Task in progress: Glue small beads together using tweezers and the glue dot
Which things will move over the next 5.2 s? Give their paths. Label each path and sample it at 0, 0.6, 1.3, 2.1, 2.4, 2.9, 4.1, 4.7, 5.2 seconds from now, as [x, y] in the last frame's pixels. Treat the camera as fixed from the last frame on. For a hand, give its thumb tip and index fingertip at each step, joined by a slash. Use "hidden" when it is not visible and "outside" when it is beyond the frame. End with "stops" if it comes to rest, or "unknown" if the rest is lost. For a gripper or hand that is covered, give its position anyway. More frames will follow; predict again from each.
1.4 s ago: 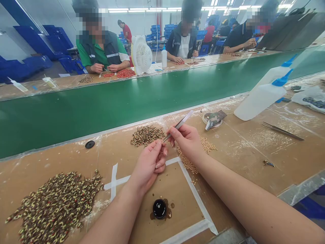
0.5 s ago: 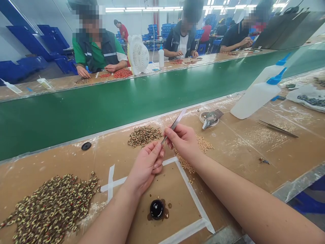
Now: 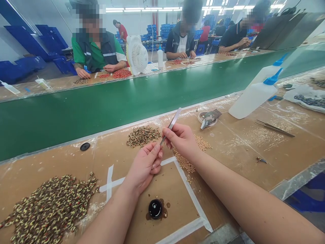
metal tweezers: [171, 127] [171, 127] [172, 129] [154, 165] [153, 180] [154, 181] [155, 178] [154, 181] [154, 181]
left hand: [165, 143]/[161, 150] [163, 143]/[161, 150] [137, 141]/[138, 148] [113, 158]/[112, 158] [153, 145]/[151, 144] [149, 141]/[148, 141] [150, 142]/[152, 144] [149, 140]/[151, 140] [149, 140]/[150, 141]
right hand: [161, 128]/[164, 137] [159, 130]/[163, 137] [164, 128]/[163, 139] [144, 184]/[151, 182] [148, 204]/[156, 200] [147, 208]/[155, 205] [148, 203]/[156, 203] [148, 206]/[155, 204] [148, 207]/[154, 204]

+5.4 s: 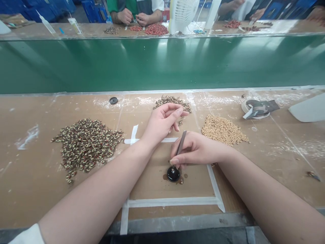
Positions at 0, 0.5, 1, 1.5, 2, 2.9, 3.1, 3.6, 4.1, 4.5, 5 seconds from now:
metal tweezers: [180, 149] [180, 148] [207, 111] [223, 99] [216, 101] [215, 102] [215, 102] [215, 103] [213, 103] stops
small brown and yellow bead piece: [185, 110] [185, 110] [182, 108] [188, 115] stops
left hand: [184, 108]/[182, 110] [183, 107]/[182, 109] [183, 106]/[178, 109] [189, 114]/[188, 113] [190, 116]/[187, 111] [189, 116]/[182, 114] [188, 116]/[180, 115] [188, 116]/[174, 117] [187, 117]/[167, 119] stops
right hand: [172, 169]/[175, 168] [172, 169]/[176, 168] [196, 111]/[193, 124] [212, 94]/[204, 108] [206, 96]/[200, 109] [204, 97]/[198, 111] [203, 97]/[198, 111] [203, 97]/[197, 111] stops

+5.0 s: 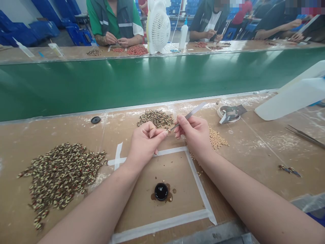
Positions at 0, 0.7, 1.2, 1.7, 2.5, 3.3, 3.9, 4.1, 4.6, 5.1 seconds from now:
metal tweezers: [187, 117] [191, 114] [187, 116] [185, 118] hidden [190, 139] [185, 141] [187, 143] [185, 142] [186, 140]
gray squeezed glue tube: [233, 113] [233, 113] [233, 113] [233, 113] [225, 110] [183, 127] [179, 124] [179, 125] [178, 126] [181, 126]
small brown and yellow bead piece: [169, 131] [158, 127] [149, 125] [149, 128] [161, 126] [161, 122] [161, 124] [162, 123] stops
left hand: [168, 132]/[149, 137] [163, 128]/[149, 128] [153, 128]/[146, 125] [155, 131]/[145, 130] [163, 127]/[150, 127] [158, 122]/[147, 124] [160, 123]/[148, 127] stops
right hand: [176, 114]/[175, 125] [182, 109]/[179, 121] [179, 112]/[176, 123] [176, 114]/[174, 126] [225, 113]/[218, 105] [176, 125]/[169, 121] [174, 123]/[171, 121] [173, 125]/[170, 122] [172, 125]/[169, 125] [174, 123]/[171, 124]

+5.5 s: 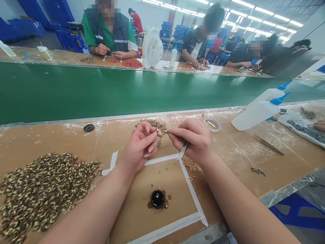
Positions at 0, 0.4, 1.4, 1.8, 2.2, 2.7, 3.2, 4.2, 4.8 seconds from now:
metal tweezers: [183, 149] [184, 150] [233, 115] [213, 116] [206, 115] [198, 114] [189, 119] [185, 126] [189, 125]
gray squeezed glue tube: [177, 136] [175, 135] [207, 117] [201, 114] stops
left hand: [159, 132]/[149, 133] [160, 135]/[150, 134] [152, 132]/[150, 131] [124, 111]/[118, 109] [96, 161]/[91, 163] [99, 158]/[91, 162] [164, 137]/[151, 140] [152, 132]/[153, 129] [165, 137]/[166, 141]
right hand: [171, 133]/[168, 134] [170, 134]/[167, 133] [229, 107]/[227, 105] [212, 106]/[206, 109] unknown

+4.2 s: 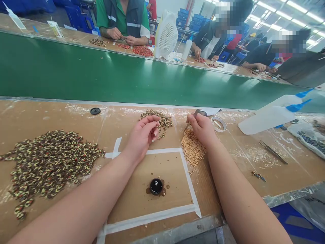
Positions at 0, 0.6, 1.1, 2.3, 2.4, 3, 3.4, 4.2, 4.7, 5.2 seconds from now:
metal tweezers: [190, 121] [197, 119] [196, 123] [195, 121] [195, 122] [196, 123] [170, 161] [163, 170] [176, 154] [194, 122]
left hand: [158, 122]/[159, 119] [170, 128]/[171, 133] [173, 129]/[173, 140] [173, 128]/[171, 137] [173, 128]/[171, 137] [171, 128]/[172, 126] [169, 127]/[171, 123] [164, 124]/[169, 121] [166, 126]/[168, 121] [173, 134]/[172, 132]
right hand: [188, 115]/[188, 124] [203, 111]/[191, 122] [197, 117]/[184, 128] [197, 114]/[184, 125] [196, 115]/[184, 126] [199, 112]/[189, 126] [160, 167]/[168, 174] [151, 179]/[165, 183] [167, 154]/[170, 166] [200, 108]/[191, 125]

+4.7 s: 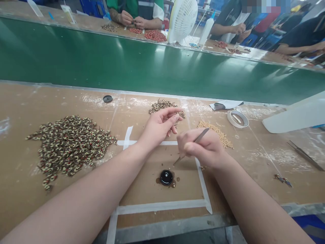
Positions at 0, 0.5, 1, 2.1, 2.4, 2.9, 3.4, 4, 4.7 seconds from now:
metal tweezers: [191, 146] [214, 113] [208, 112] [207, 114] [207, 113] [208, 113] [208, 113] [206, 113] [212, 115]
left hand: [180, 116]/[182, 111] [186, 126]/[185, 124] [187, 127]/[183, 120] [186, 129]/[181, 120] [187, 129]/[181, 120] [185, 129]/[180, 120] [185, 129]/[178, 122] [174, 122]/[172, 118] [185, 117]/[186, 128]
right hand: [182, 145]/[183, 159] [224, 96]/[209, 116] [212, 98]/[201, 116] [209, 98]/[200, 118] [209, 98]/[200, 119] [212, 98]/[201, 119] [211, 98]/[200, 119] [201, 105]/[207, 120] [219, 102]/[201, 120]

